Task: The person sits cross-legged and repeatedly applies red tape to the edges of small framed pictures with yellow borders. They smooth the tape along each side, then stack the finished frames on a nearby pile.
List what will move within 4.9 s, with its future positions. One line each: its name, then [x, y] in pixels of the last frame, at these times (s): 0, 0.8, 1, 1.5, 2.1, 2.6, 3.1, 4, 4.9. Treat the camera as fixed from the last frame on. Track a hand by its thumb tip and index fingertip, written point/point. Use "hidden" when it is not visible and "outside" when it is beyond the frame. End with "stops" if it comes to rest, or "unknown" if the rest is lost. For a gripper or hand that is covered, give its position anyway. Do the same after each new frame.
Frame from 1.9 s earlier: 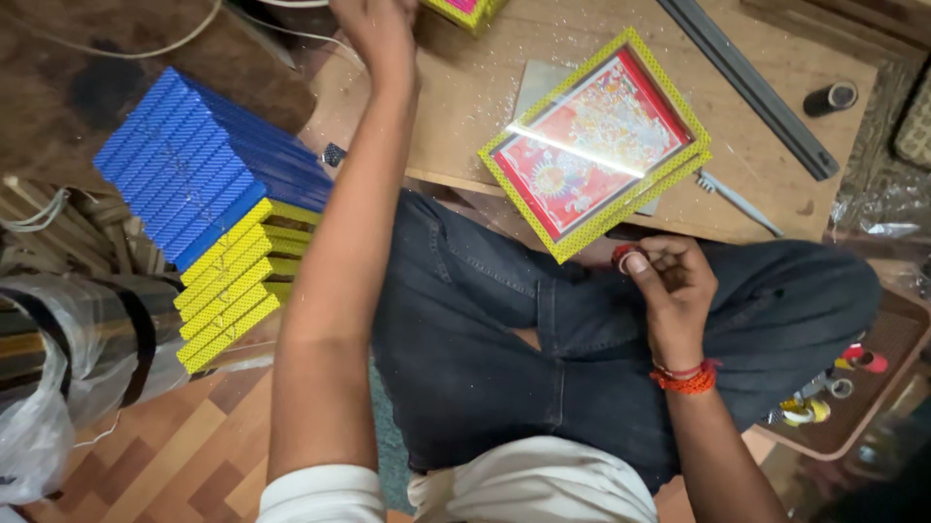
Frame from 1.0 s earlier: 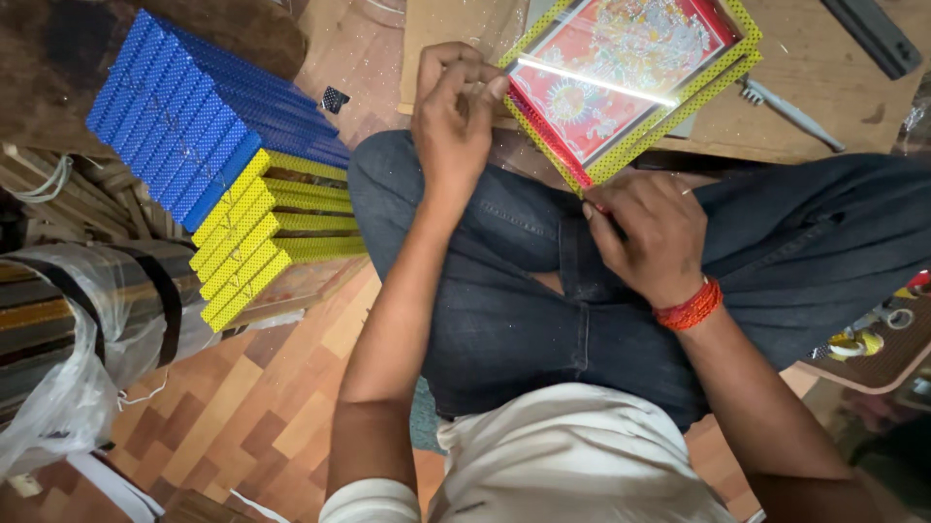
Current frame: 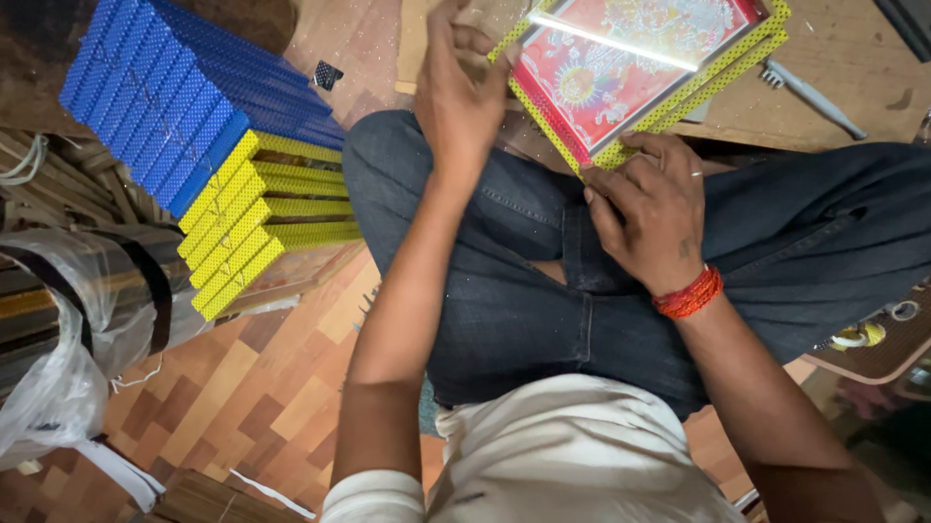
small red tape roll: hidden [617, 198] [617, 193] [640, 173] [752, 141] [705, 203] [688, 211] hidden [692, 208]
yellow-framed red picture: [634, 51] [644, 74] [644, 72] [641, 75] [665, 44] [674, 70] [674, 70] [686, 82] [687, 86]
left hand: [520, 47]/outside [572, 198]/[572, 149] [574, 195]/[587, 159] [560, 209]/[572, 171] [518, 114]/[512, 100] [599, 126]/[604, 127] [597, 106]/[593, 100] [560, 39]/[550, 35] [696, 186]/[680, 105]
right hand: [590, 192]/[587, 172] [609, 196]/[620, 192] [610, 191]/[619, 185] [668, 150]/[679, 142] [773, 125]/[791, 127] [700, 212]/[724, 191] [679, 218]/[699, 216] [682, 207]/[688, 191] [686, 210]/[699, 213]

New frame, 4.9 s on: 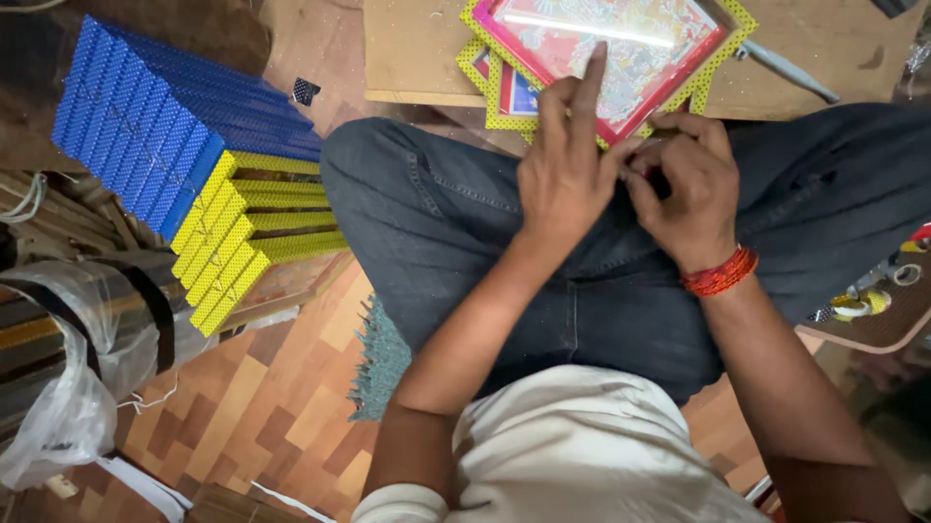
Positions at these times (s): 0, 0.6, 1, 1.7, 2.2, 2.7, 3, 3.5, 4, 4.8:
small red tape roll: [637, 163] [648, 167] [703, 90] [588, 189] [568, 181] hidden hidden hidden [576, 182] [579, 174]
yellow-framed red picture: [605, 36] [609, 54] [600, 63] [608, 55] [595, 52] [600, 54] [602, 56] [598, 53] [601, 57] [600, 62]
left hand: [634, 139]/[596, 55] [587, 179]/[613, 122] [576, 194]/[585, 153] [473, 86]/[474, 65] [552, 157]/[550, 159] [483, 56]/[477, 54] [482, 59]/[477, 54] [492, 63]/[460, 31] [540, 123]/[475, 56] [529, 195]/[541, 153]
right hand: [632, 166]/[643, 167] [643, 162]/[655, 159] [719, 93]/[744, 86] [595, 193]/[602, 164] [566, 193]/[578, 185] [565, 180]/[563, 166] [566, 181]/[562, 167] [563, 184]/[560, 166] [564, 182]/[580, 180] [576, 178]/[590, 174]

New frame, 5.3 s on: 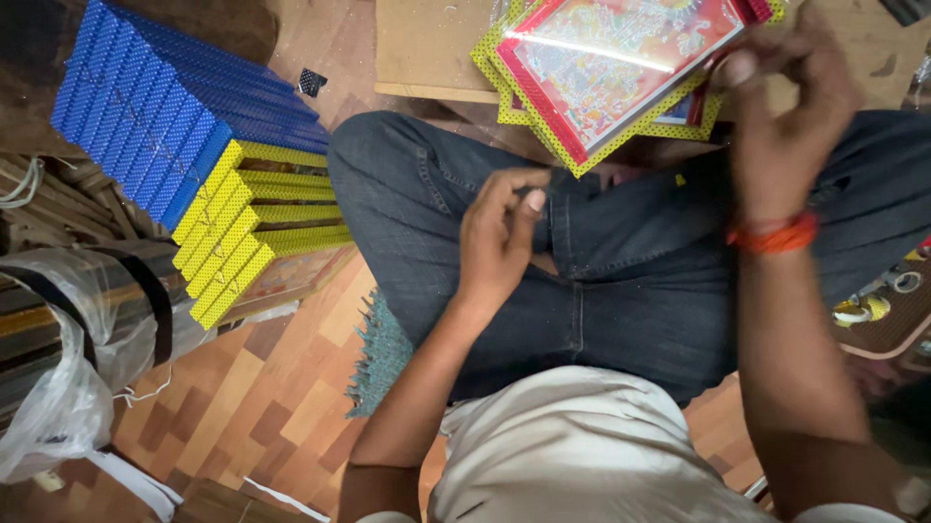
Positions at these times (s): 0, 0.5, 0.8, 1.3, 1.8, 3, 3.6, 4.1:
small red tape roll: [723, 68] [661, 168] [640, 170] [643, 168] hidden [625, 169] [637, 167] [633, 158]
yellow-framed red picture: [628, 52] [606, 36] [618, 43] [618, 43] [620, 48] [608, 47] stops
left hand: [541, 194]/[544, 178] [471, 73]/[470, 59] [543, 111]/[556, 105] [527, 84]/[520, 87] [486, 44]/[476, 45] [469, 10]/outside [582, 161]/[597, 103] [579, 181]/[605, 127]
right hand: [732, 66]/[748, 60] [669, 167]/[675, 137] [635, 178]/[649, 154] [643, 177]/[655, 168] [657, 169]/[656, 154] [613, 171]/[620, 152] [630, 168]/[641, 157] [629, 162]/[645, 153]

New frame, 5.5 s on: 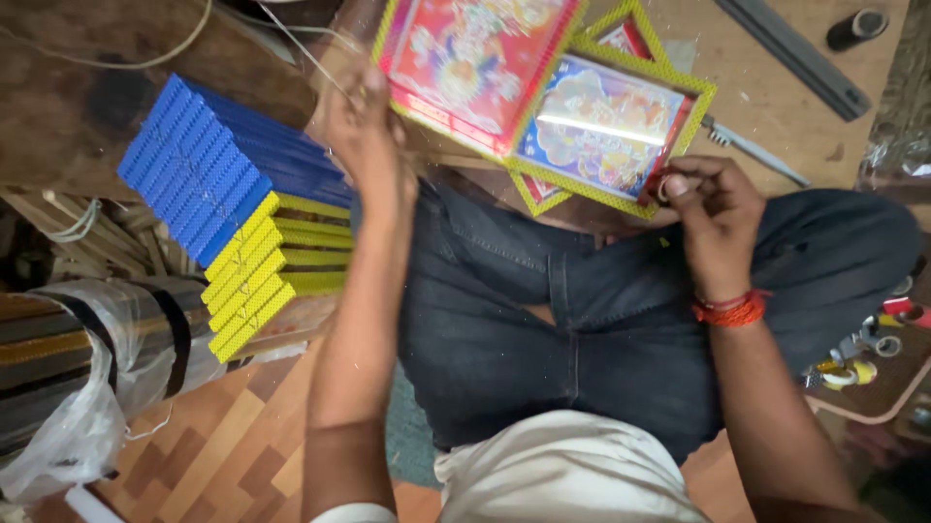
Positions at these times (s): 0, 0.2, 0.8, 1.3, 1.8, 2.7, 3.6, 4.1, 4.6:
small red tape roll: [666, 187] [662, 185] [631, 222] [604, 236] [619, 237] hidden [609, 223] [605, 216] [609, 213]
yellow-framed red picture: [477, 55] outside hidden hidden hidden hidden hidden hidden hidden
yellow-framed blue picture: [607, 126] [598, 119] [587, 122] [586, 122] [589, 128] [589, 130] [581, 121] stops
left hand: [378, 72]/[369, 63] outside [502, 152]/[501, 145] [590, 236]/[592, 229] [483, 131]/[473, 133] [482, 122]/[473, 121] [584, 183]/[537, 120] [572, 223]/[578, 171] [573, 230]/[590, 182]
right hand: [675, 180]/[678, 166] [669, 177]/[672, 163] [641, 217]/[642, 203] [604, 247]/[616, 239] [622, 244]/[621, 230] [616, 242]/[613, 223] [603, 225]/[608, 219] [610, 223]/[617, 221] [611, 219]/[621, 212]

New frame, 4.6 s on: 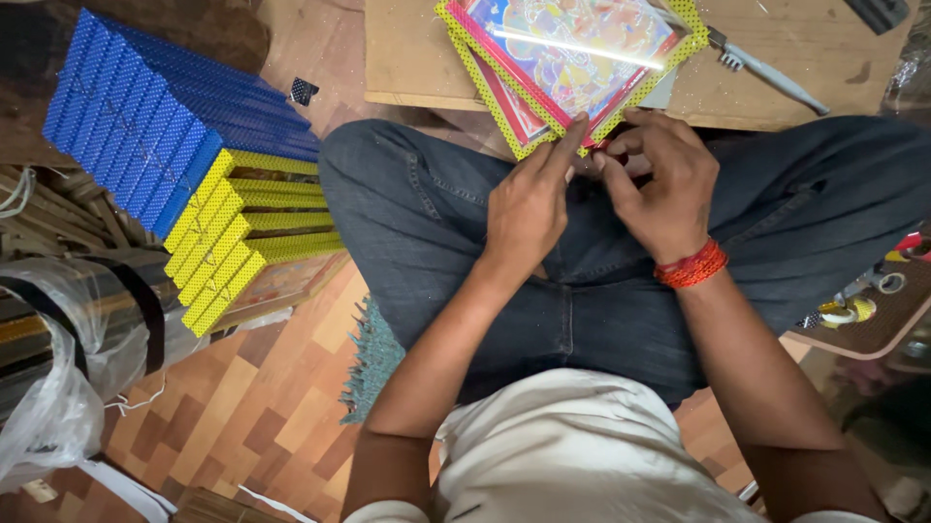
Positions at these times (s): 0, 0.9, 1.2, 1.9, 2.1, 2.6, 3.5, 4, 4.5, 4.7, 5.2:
small red tape roll: [604, 150] [654, 130] [603, 163] [587, 154] [582, 156] [591, 154] [530, 161] [526, 163] [526, 166] [536, 164] [543, 165]
yellow-framed blue picture: [573, 44] [582, 36] [594, 33] [594, 31] [594, 31] [594, 31] [597, 33] [596, 37] [596, 35] [594, 37] [595, 44]
left hand: [564, 171]/[582, 113] [499, 128]/[491, 89] [514, 90]/[507, 56] [569, 165]/[572, 162] [563, 157]/[559, 156] [574, 155]/[577, 141] [479, 1]/outside outside outside [530, 128]/[494, 21] [475, 125]/[478, 83]
right hand: [606, 156]/[617, 148] [657, 121]/[671, 112] [602, 166]/[612, 142] [594, 162]/[600, 163] [588, 167]/[596, 166] [593, 159]/[602, 171] [519, 165]/[518, 138] [516, 167]/[515, 141] [522, 170]/[518, 142] [528, 168]/[537, 155] [533, 166]/[542, 164]

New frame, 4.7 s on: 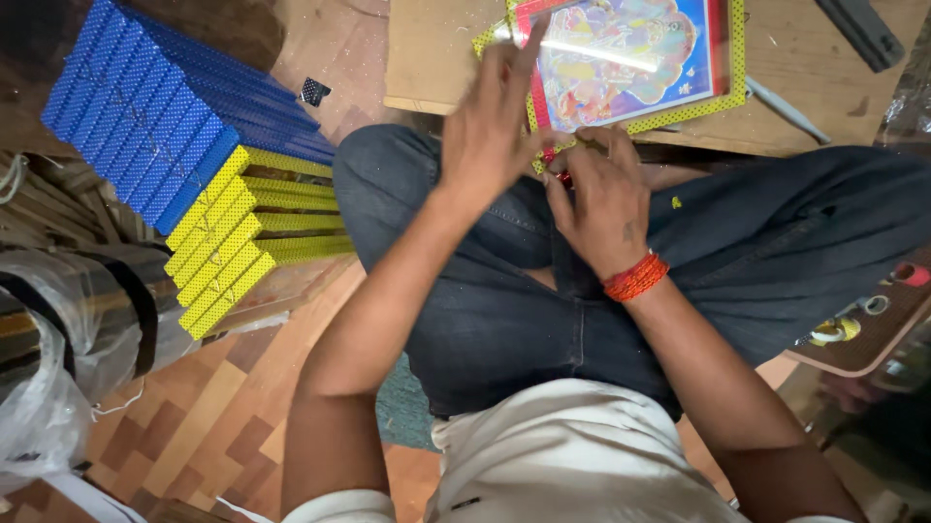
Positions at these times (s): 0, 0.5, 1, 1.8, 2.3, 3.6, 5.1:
small red tape roll: [560, 174] [567, 176] [565, 173] [573, 160] [725, 91] [617, 181] [591, 203]
yellow-framed blue picture: [626, 55] [627, 62] [624, 64] [624, 67] [618, 51] [593, 66] [593, 78]
left hand: [551, 140]/[530, 34] [502, 134]/[510, 93] [511, 155]/[519, 119] [503, 167]/[527, 132] [520, 158]/[521, 137] [603, 163]/[597, 162] [495, 34]/[454, 22]
right hand: [552, 178]/[562, 166] [557, 177]/[567, 175] [555, 176]/[565, 171] [568, 159]/[577, 158] [744, 74]/[759, 69] [617, 195]/[637, 185] [579, 205]/[586, 186]

